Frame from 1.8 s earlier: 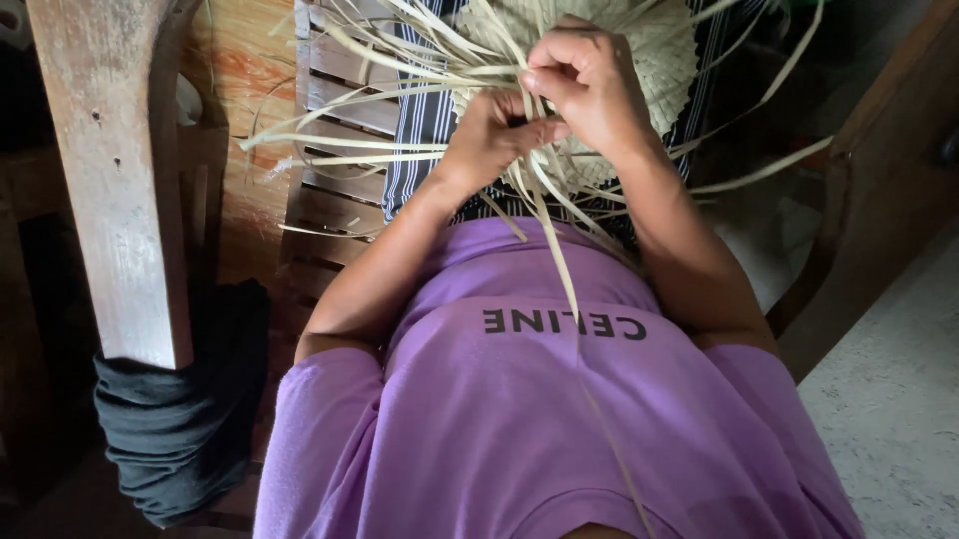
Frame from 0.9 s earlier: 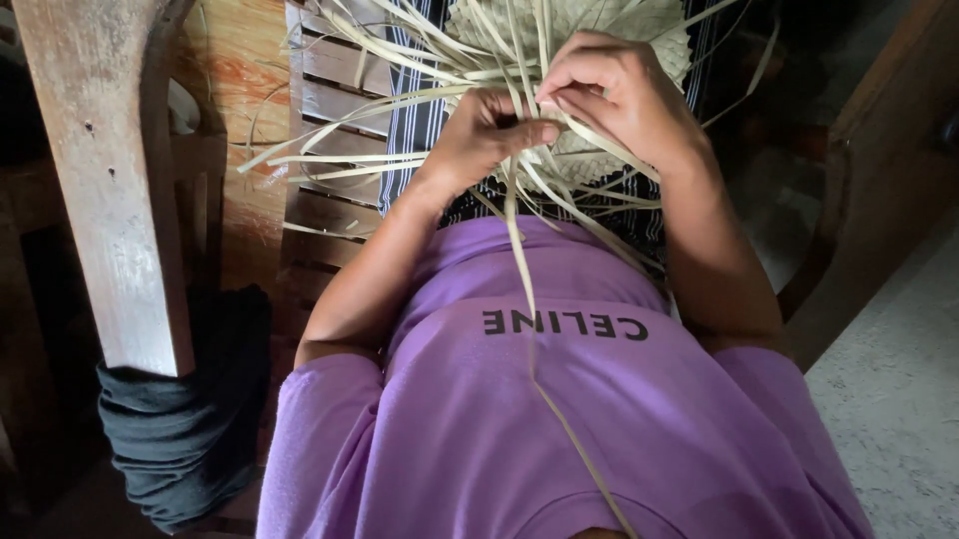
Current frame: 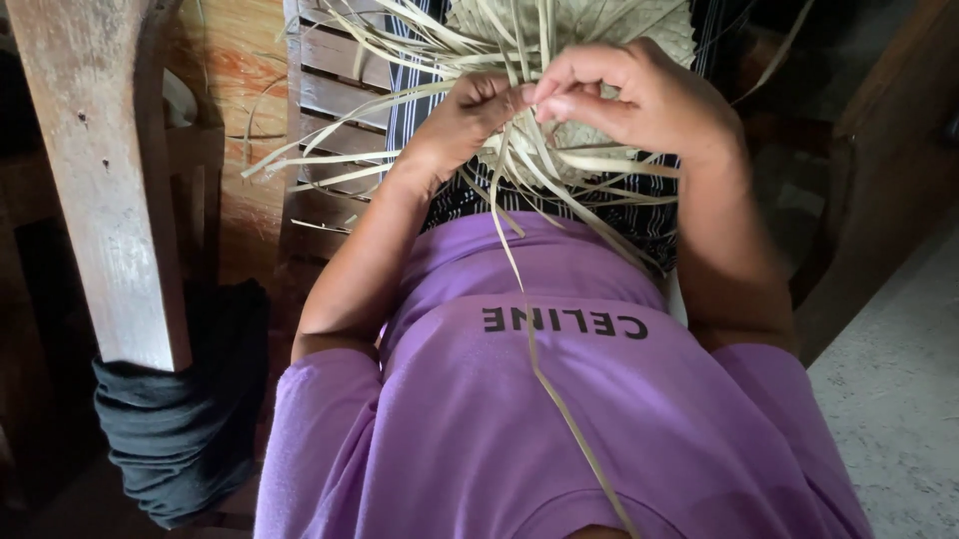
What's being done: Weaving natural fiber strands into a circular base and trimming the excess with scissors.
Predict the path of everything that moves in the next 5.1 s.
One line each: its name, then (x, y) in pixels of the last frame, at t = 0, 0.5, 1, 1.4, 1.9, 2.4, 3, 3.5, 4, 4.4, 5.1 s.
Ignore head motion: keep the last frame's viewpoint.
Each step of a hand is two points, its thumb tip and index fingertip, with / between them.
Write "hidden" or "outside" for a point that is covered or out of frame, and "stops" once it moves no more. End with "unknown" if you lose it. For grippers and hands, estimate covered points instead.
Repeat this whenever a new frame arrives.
round woven straw base with loose strands: (566, 78) (562, 76) (565, 71) (568, 69) (581, 70) (579, 80) stops
left hand: (534, 94)/(541, 121) (549, 114)/(529, 137) (558, 118)/(539, 140) (546, 100)/(548, 116) (550, 150)/(543, 140) (567, 151)/(527, 155) (526, 128)/(540, 124) (544, 117)/(533, 135) (544, 141)/(535, 143) (553, 113)/(516, 148) (566, 121)/(531, 145)
right hand: (546, 102)/(537, 104) (529, 97)/(533, 93) (538, 76)/(545, 80) (559, 126)/(553, 99) (540, 87)/(542, 90) (533, 82)/(545, 92) (521, 97)/(550, 99) (522, 94)/(548, 99) (562, 156)/(552, 136) (576, 108)/(586, 111) (575, 110)/(587, 120)

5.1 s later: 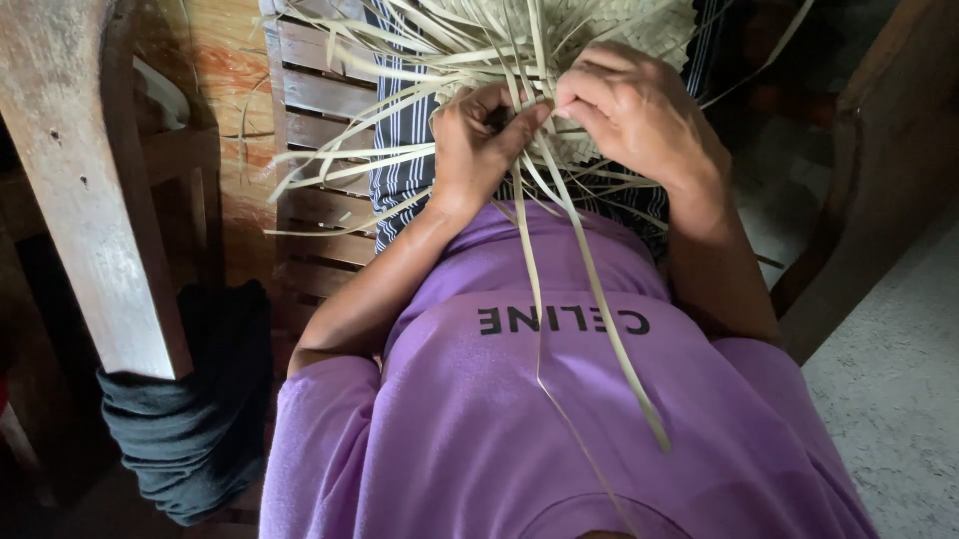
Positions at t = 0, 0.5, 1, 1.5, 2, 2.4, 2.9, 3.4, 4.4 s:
round woven straw base with loose strands: (562, 67) (557, 65) (553, 66) (555, 58) (554, 59) (554, 62) (573, 40) (581, 19) (547, 5)
left hand: (547, 110)/(512, 137) (543, 115)/(516, 136) (540, 114)/(515, 102) (540, 118)/(507, 86) (544, 116)/(525, 79) (547, 107)/(528, 69) (556, 71)/(556, 18) (539, 38)/outside (512, 7)/outside
right hand: (557, 98)/(570, 107) (555, 117)/(556, 100) (581, 89)/(584, 95) (548, 99)/(555, 90) (569, 96)/(576, 91) (555, 91)/(553, 83) (577, 97)/(577, 99) outside outside

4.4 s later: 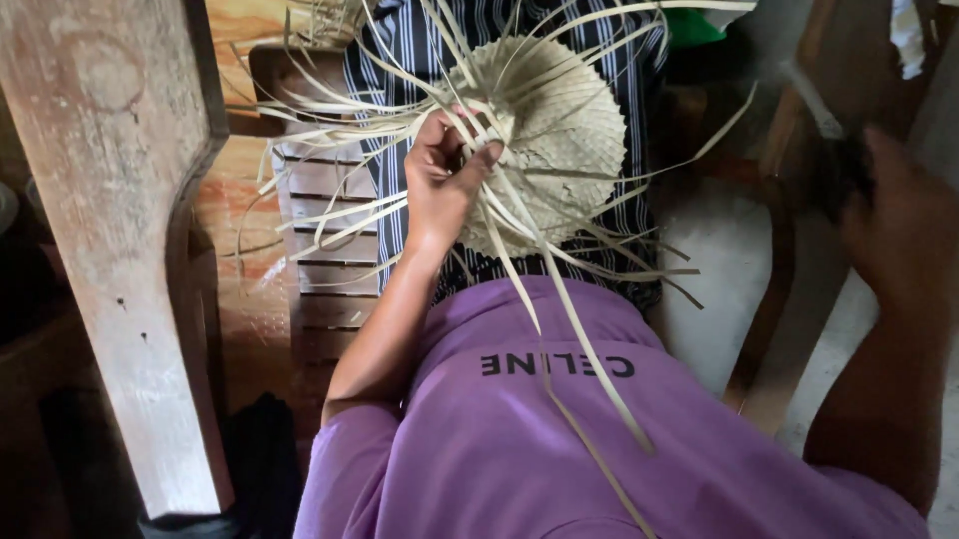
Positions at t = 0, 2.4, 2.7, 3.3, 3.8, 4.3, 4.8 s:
round woven straw base with loose strands: (527, 147) (506, 126) (490, 131) (476, 159) (483, 148) (483, 147) (478, 152)
scissors with red and black handles: (835, 147) (956, 251) (874, 188) (827, 176) stops
left hand: (501, 150)/(485, 120) (481, 132)/(468, 102) (480, 126)/(463, 83) (478, 146)/(486, 80) (503, 163)/(497, 121) (517, 153)/(503, 83) (490, 133)/(505, 121)
right hand: (855, 196)/(863, 131) outside/(954, 218) (874, 234)/(888, 201) (853, 201)/(888, 186) (532, 160)/(527, 144) (512, 119)/(520, 105) (525, 104)/(527, 100)

